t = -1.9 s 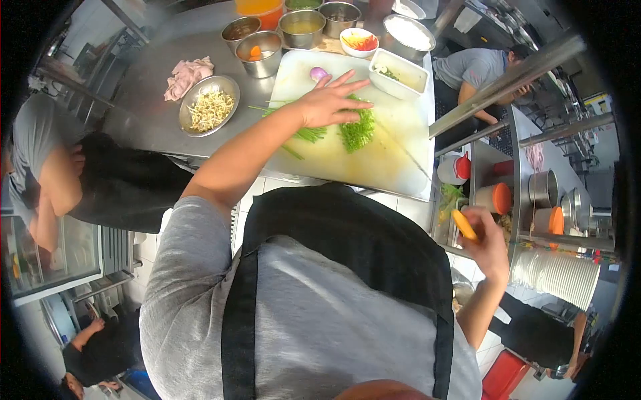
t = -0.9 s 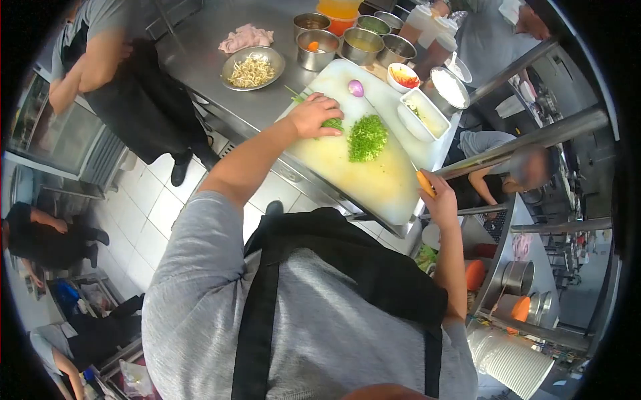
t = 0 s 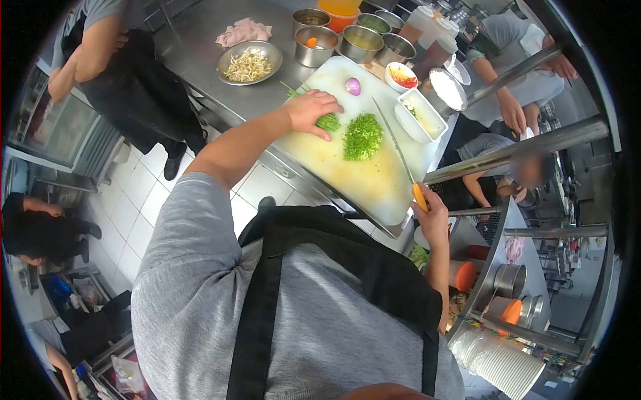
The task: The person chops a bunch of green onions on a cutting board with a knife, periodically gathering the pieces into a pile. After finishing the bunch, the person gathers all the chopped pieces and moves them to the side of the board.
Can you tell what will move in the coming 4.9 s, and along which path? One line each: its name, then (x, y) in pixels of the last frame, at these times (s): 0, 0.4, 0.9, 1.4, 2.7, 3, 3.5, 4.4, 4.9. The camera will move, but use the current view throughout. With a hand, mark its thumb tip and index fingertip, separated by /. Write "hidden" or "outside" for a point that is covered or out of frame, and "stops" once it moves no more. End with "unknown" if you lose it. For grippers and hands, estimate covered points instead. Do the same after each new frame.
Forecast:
chef's knife with orange handle: (405, 163) (404, 160) (397, 161) (370, 153) (379, 180) (389, 188) (352, 211) (350, 208) (356, 196)
bunch of green onion stalks: (316, 114) (315, 115) (315, 112) (302, 103) (307, 108) (313, 113) (315, 114) (301, 103) (313, 102)
left hand: (324, 138)/(342, 110) (311, 129)/(324, 103) (330, 133)/(342, 116) (334, 141)/(353, 116) (317, 151)/(334, 116) (329, 184)/(338, 142) (318, 133)/(336, 95) (317, 113)/(321, 102) (330, 112)/(332, 99)
right hand: (414, 205)/(421, 184) (411, 205)/(419, 186) (393, 205)/(405, 190) (360, 182)/(378, 169) (363, 225)/(385, 206) (377, 242)/(397, 220) (376, 265)/(380, 238) (369, 260)/(373, 234) (364, 252)/(374, 226)

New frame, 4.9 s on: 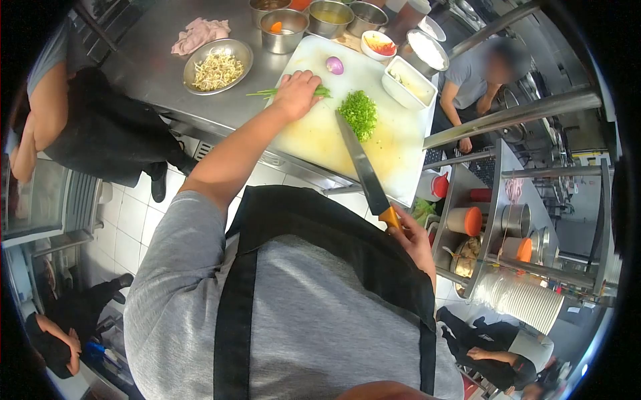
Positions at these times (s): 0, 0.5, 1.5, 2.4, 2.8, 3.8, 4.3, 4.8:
chef's knife with orange handle: (369, 180) (369, 182) (379, 195) (364, 192) (386, 183) (346, 142) stops
bunch of green onion stalks: (297, 92) (296, 92) (292, 92) (305, 94) (307, 94) (304, 104) (309, 104) (301, 103)
left hand: (318, 98)/(317, 84) (311, 100)/(329, 87) (325, 103)/(330, 96) (276, 132)/(276, 85) (309, 120)/(315, 80) (317, 115)/(318, 96) (303, 114)/(310, 86) (260, 107)/(266, 97)
right hand: (389, 232)/(393, 205) (388, 233)/(392, 207) (396, 249)/(401, 221) (393, 234)/(390, 208) (398, 235)/(402, 208) (348, 193)/(359, 162) stops

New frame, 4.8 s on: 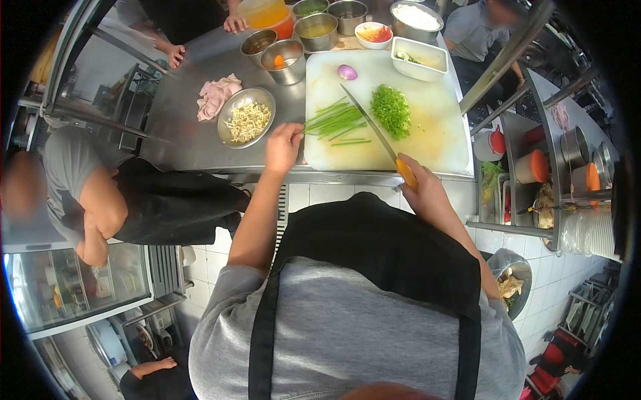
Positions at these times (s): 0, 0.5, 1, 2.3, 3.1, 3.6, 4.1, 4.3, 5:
chef's knife with orange handle: (384, 141) (384, 140) (380, 135) (378, 140) (378, 137) (378, 134) (383, 138) (382, 130) (371, 121)
left hand: (299, 138)/(300, 127) (348, 136)/(333, 99) (351, 126)/(343, 108) (342, 125)/(338, 122) (352, 127)/(341, 106) (354, 122)/(342, 103) (348, 120)/(340, 103) (351, 118)/(341, 103) (344, 105)/(343, 104)
right hand: (405, 188)/(404, 155) (407, 185)/(406, 154) (399, 183)/(399, 148) (399, 177)/(395, 146) (402, 178)/(398, 146) (405, 178)/(399, 143) (410, 180)/(403, 146) (408, 173)/(402, 139) (390, 144)/(384, 118)

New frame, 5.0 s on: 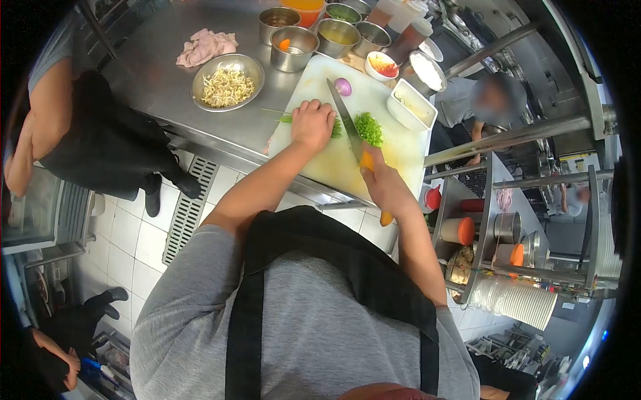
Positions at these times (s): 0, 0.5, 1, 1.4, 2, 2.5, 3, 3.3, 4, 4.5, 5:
bunch of green onion stalks: (314, 123) (316, 123) (316, 124) (318, 127) (323, 131) (326, 125) (328, 126) (331, 129) (329, 129) (330, 131) (325, 129)
left hand: (331, 116)/(329, 115) (324, 138)/(324, 112) (336, 126)/(328, 113) (329, 116)/(324, 112) (322, 107)/(322, 106) (333, 131)/(322, 114) (333, 138)/(331, 116) (334, 132)/(339, 116) (287, 90)/(293, 85) (323, 124)/(324, 105) (326, 122)/(327, 112)
right hand: (365, 171)/(368, 146) (365, 177)/(367, 153) (355, 180)/(359, 156) (355, 182)/(360, 157) (361, 180)/(363, 157) (361, 183)/(365, 160) (360, 183)/(364, 160) (357, 184)/(359, 160) (359, 184)/(363, 160) (368, 183)/(370, 159) (369, 182)/(370, 158)

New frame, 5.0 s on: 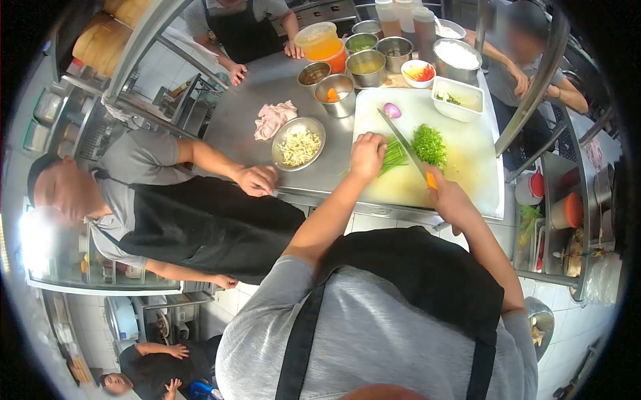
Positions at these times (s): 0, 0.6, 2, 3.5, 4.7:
left hand: (386, 148)/(383, 139) (396, 176)/(377, 143) (395, 160)/(388, 144) stops

